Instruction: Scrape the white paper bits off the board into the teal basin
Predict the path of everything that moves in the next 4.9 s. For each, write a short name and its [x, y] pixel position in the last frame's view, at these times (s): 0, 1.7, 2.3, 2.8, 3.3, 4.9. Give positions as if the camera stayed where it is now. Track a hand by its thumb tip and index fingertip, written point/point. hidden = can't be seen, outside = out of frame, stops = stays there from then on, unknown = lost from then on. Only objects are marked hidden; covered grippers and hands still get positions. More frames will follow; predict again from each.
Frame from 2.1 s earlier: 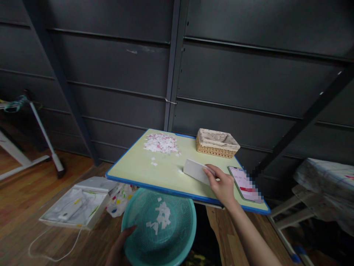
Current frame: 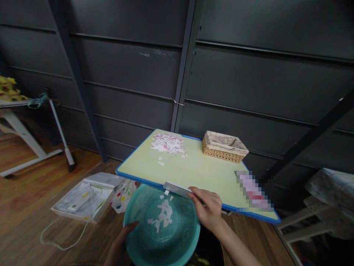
white scraper card: [178, 190] [186, 170] [173, 170] [164, 181] [172, 190] [202, 181]
white paper bits: [161, 162] [171, 171] hidden hidden [165, 181] hidden
left hand: [141, 221]/[140, 218] [143, 225]/[128, 209] [139, 223]/[136, 214] [138, 221]/[139, 217] [140, 222]/[133, 217] [147, 224]/[148, 215]
right hand: [192, 194]/[186, 191] [196, 171]/[193, 169] [184, 175]/[180, 172] [178, 187]/[169, 184] [189, 199]/[179, 196] [215, 184]/[212, 182]

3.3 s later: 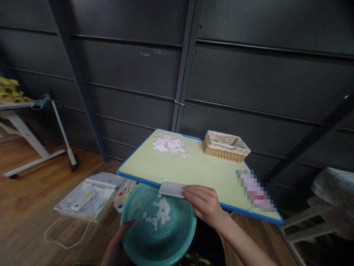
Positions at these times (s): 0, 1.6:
white scraper card: [173, 190] [203, 181]
teal plastic basin: [159, 222] [167, 225]
left hand: [141, 222]/[135, 217] [148, 224]/[149, 215]
right hand: [190, 199]/[180, 196] [216, 183]/[213, 181]

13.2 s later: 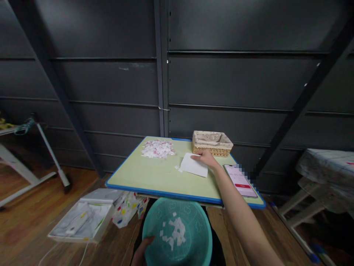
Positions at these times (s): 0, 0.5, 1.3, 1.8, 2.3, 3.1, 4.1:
white scraper card: [194, 166] [193, 167] [189, 175] [187, 176] [191, 165] [186, 183] [188, 151]
white paper bits: [179, 169] [178, 172] [174, 183] hidden hidden [171, 201] hidden
right hand: [192, 157]/[196, 161] [191, 159]/[195, 162] [185, 167]/[187, 171] [181, 168]/[183, 170] [192, 157]/[194, 160] [180, 175]/[182, 176] [195, 153]/[195, 149]

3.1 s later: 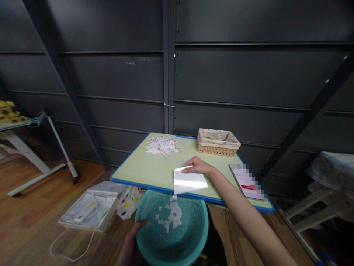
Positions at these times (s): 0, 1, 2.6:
white scraper card: [189, 181] [192, 148] [175, 156]
right hand: [183, 172]/[186, 174] [200, 151]/[199, 147] [182, 156]/[178, 154]

